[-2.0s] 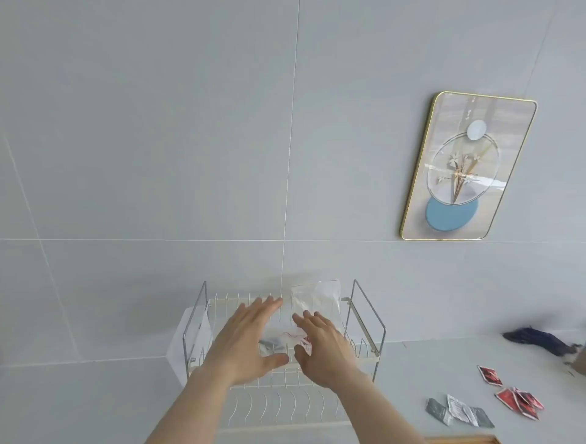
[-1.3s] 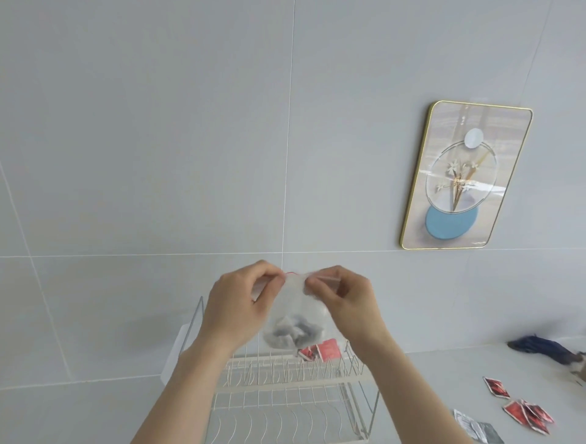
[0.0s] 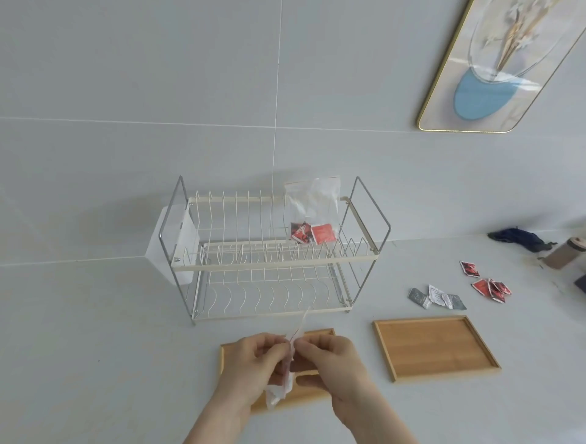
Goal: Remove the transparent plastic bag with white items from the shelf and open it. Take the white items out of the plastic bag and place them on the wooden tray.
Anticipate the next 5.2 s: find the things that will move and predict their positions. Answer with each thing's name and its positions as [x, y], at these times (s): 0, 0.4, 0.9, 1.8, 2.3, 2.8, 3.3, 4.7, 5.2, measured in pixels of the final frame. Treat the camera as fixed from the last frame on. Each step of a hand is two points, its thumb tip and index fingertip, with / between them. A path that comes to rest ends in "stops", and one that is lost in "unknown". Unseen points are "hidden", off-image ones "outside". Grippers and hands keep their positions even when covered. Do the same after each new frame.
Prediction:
transparent zip bag: [285, 366] [287, 354] [326, 340] [302, 336] [298, 346] [303, 341] [309, 338] [302, 341] [283, 351]
bunch of white sachets: [278, 389] [289, 350] [296, 361] [329, 341] [320, 343] [294, 349] [295, 353] [274, 366] [274, 366]
left hand: [286, 351]/[293, 355] [247, 348]/[253, 353] [312, 388]/[317, 328] [263, 338]/[237, 293] [267, 339]/[270, 339] [270, 338]/[272, 341] [274, 337]/[278, 340] [268, 335]/[271, 332] [236, 349]/[236, 343]
right hand: [297, 348]/[292, 359] [322, 336]/[321, 347] [336, 281]/[337, 288] [338, 343]/[333, 334] [330, 332]/[323, 330] [340, 321]/[330, 309] [348, 318]/[340, 316] [331, 356]/[327, 340] [314, 357]/[316, 347]

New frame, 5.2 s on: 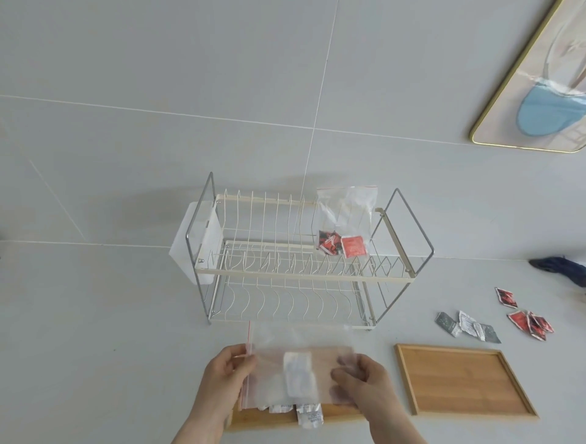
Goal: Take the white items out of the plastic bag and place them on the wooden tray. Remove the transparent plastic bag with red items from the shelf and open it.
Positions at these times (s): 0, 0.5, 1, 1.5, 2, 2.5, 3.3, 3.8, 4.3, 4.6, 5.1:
transparent zip bag: [299, 366] [223, 376] [182, 367] stops
transparent zip bag: [346, 221] [346, 221] [346, 221] [346, 221] [346, 221] [346, 221] [373, 181] [357, 302] [349, 338] [337, 343] [332, 349]
bunch of red sachets: [342, 244] [342, 244] [342, 244] [342, 244] [342, 244] [342, 244] [366, 216] [332, 322] hidden hidden hidden
left hand: [253, 361]/[253, 354] [151, 401]/[150, 406] [112, 428]/[102, 408] [274, 350]/[272, 342] [328, 198]/[328, 191] [350, 215]/[312, 196] [346, 137]/[346, 141] [345, 292]/[348, 303] [353, 362]/[350, 358] [343, 357]/[340, 350] [338, 372]/[331, 367]
right hand: [335, 381]/[337, 369] [258, 374]/[253, 364] [198, 377]/[211, 343] [288, 341]/[288, 326] [371, 211]/[371, 206] [356, 213]/[379, 200] [403, 176]/[399, 174] [397, 326]/[401, 329] [350, 344]/[342, 351] [335, 351]/[326, 356] [328, 362]/[322, 370]

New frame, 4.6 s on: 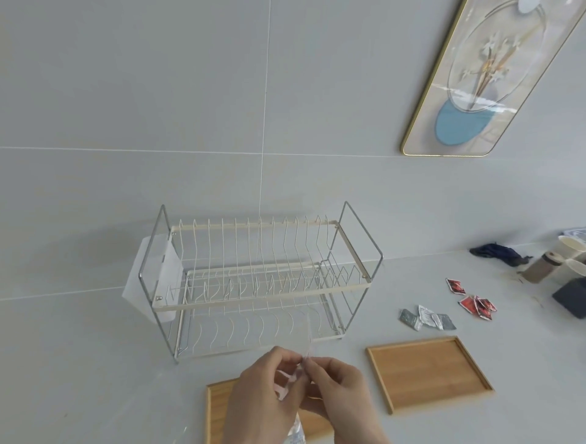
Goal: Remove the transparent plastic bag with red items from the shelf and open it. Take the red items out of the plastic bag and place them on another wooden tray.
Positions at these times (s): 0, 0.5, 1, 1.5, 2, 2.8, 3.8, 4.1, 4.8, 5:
transparent zip bag: [305, 359] [301, 367] [301, 391] [288, 391] [291, 410] [390, 375] [458, 348] [469, 348] [472, 332] [475, 329]
bunch of red sachets: hidden hidden [298, 429] [279, 389] [287, 423] [351, 397] [455, 344] [444, 348] [428, 366] [428, 364]
left hand: [310, 373]/[307, 366] [306, 389]/[300, 385] [295, 388]/[291, 390] [257, 387]/[248, 393] [265, 379]/[257, 384] [380, 419]/[367, 375] [434, 345]/[407, 311] [447, 347]/[445, 337] [444, 335]/[449, 336] [444, 334]/[448, 335]
right hand: [304, 368]/[296, 375] [299, 380]/[294, 390] [302, 391]/[296, 400] [318, 394]/[322, 405] [329, 391]/[335, 398] [414, 330]/[415, 347] [490, 349]/[493, 346] [488, 341]/[482, 330] [496, 321]/[496, 317] [500, 317]/[495, 313]

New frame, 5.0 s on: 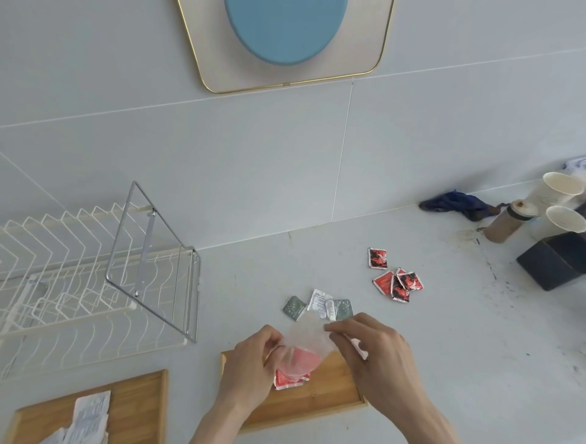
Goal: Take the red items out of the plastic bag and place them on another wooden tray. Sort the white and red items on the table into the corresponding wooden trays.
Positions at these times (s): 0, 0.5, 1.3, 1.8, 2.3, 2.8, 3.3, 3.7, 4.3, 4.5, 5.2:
transparent zip bag: [307, 348] [315, 345] [286, 331] [192, 367] outside outside outside outside hidden hidden hidden
bunch of red sachets: [296, 368] [301, 368] [308, 370] stops
left hand: [284, 347]/[284, 351] [289, 341]/[288, 348] [268, 352]/[261, 333] [146, 388]/[146, 393] outside outside outside outside [179, 393]/[178, 348] [245, 366]/[242, 327] [304, 309]/[304, 287]
right hand: [333, 335]/[326, 330] [346, 322]/[341, 322] [341, 310]/[335, 305] [244, 363]/[240, 361] [80, 421]/[71, 417] outside outside [4, 435]/[24, 382] [239, 373]/[249, 339] [306, 350]/[312, 328] [345, 315]/[341, 302]

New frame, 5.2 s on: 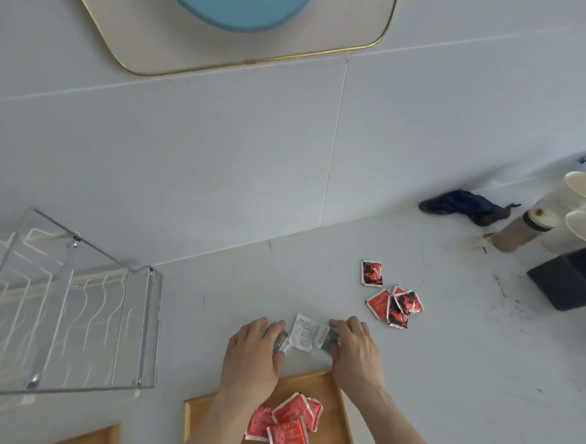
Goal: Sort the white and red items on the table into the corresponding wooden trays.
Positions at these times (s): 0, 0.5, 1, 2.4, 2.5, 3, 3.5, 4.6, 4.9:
grey-white sachet: [280, 341] [255, 357] [172, 412] outside stops
small bunch of grey-white sachets: [314, 335] [297, 333] [257, 375] outside stops
bunch of red-black sachets: [404, 307] [404, 307] [404, 307] [404, 307] [404, 307] [404, 307] [397, 307] [412, 333] [416, 328]
left hand: [283, 347]/[284, 317] [254, 358]/[252, 346] [162, 439]/[162, 429] outside outside [294, 412]/[296, 403] [345, 333]/[346, 321] [388, 291]/[380, 289] [383, 290]/[375, 283]
right hand: [333, 346]/[329, 330] [302, 353]/[298, 341] [256, 380]/[265, 356] outside outside [365, 405]/[361, 405] [396, 311]/[399, 279] [411, 336]/[414, 332] [413, 327]/[419, 327]

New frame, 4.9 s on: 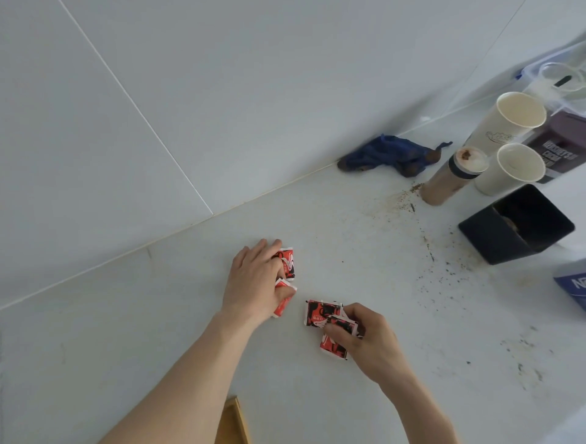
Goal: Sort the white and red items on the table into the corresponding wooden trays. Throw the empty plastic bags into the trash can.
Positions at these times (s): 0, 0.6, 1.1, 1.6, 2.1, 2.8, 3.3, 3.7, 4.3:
bunch of red-black sachets: [331, 325] [331, 320] outside outside outside outside stops
pair of red sachets: [285, 280] [214, 374] outside outside outside outside stops
left hand: [293, 286]/[282, 279] [213, 362]/[199, 363] outside outside outside outside outside outside outside
right hand: [327, 327]/[333, 327] [324, 323]/[331, 323] outside outside outside outside outside outside outside

